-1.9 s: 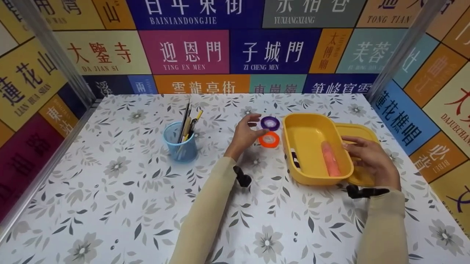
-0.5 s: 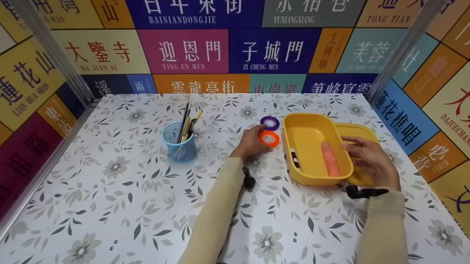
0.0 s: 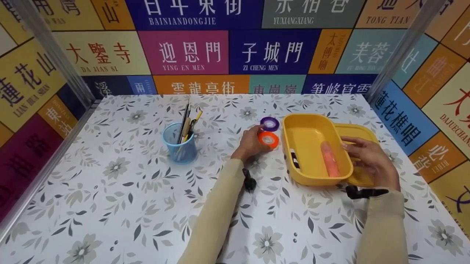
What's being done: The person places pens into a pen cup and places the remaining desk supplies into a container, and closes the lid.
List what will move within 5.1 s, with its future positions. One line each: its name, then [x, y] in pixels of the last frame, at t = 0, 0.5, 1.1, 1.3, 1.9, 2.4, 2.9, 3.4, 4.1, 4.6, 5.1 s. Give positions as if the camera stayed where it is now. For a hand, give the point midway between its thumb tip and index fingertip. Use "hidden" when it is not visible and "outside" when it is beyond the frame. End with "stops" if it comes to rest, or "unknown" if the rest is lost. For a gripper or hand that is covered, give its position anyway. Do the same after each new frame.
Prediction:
orange tape roll: [269, 140] [267, 139] [267, 135] [269, 133] [278, 132] [293, 135] [305, 145] [320, 153] [322, 159] [316, 171] [316, 171]
left hand: [272, 133] [271, 134] [273, 131] [273, 130] [284, 128] [300, 132] [313, 141] [328, 151] [328, 155] [324, 142] [302, 117]

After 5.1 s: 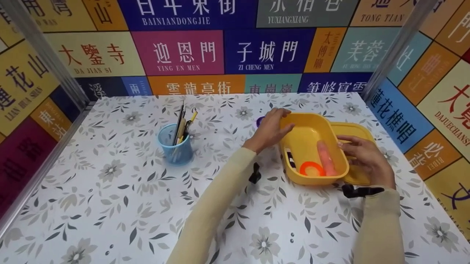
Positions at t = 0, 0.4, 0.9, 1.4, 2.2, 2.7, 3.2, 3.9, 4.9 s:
purple tape roll: [261, 122] [261, 122] [261, 122] [266, 122] [267, 121] [267, 122] [267, 122] [265, 120] [271, 116]
left hand: [298, 116] [284, 112] [279, 113] [273, 116] [272, 116] [270, 119] [271, 119] [269, 116] [277, 113]

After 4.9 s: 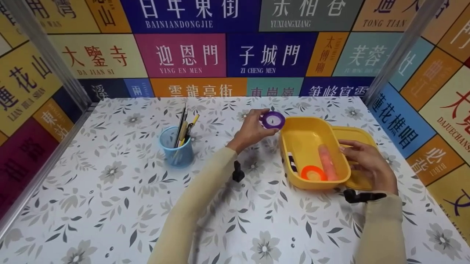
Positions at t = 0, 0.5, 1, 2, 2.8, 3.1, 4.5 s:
purple tape roll: [273, 120] [281, 123] [296, 129] [315, 145] [310, 156] [303, 157] [303, 157]
left hand: [279, 116] [287, 120] [301, 126] [319, 142] [320, 147] [319, 142] [310, 134]

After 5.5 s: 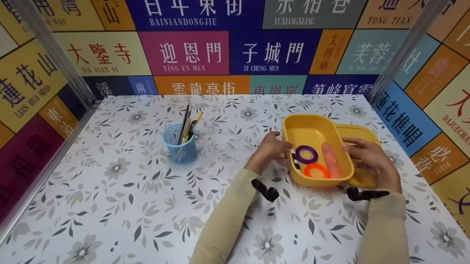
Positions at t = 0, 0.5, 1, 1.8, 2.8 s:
right hand: [345, 138] [345, 137] [347, 138] [376, 141] [393, 161]

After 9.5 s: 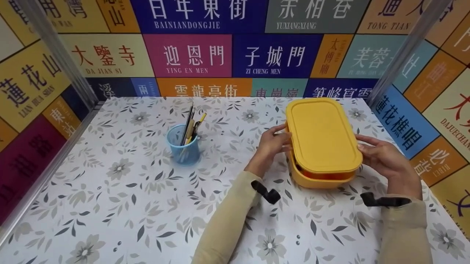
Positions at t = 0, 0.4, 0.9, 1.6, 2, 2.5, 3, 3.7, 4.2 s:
yellow container lid: [323, 135] [322, 136] [322, 141] [321, 145] stops
left hand: [293, 126] [295, 130] [296, 134] [296, 137] stops
right hand: [358, 139] [358, 139] [352, 141] [349, 146] [348, 149] [348, 149] [347, 145] stops

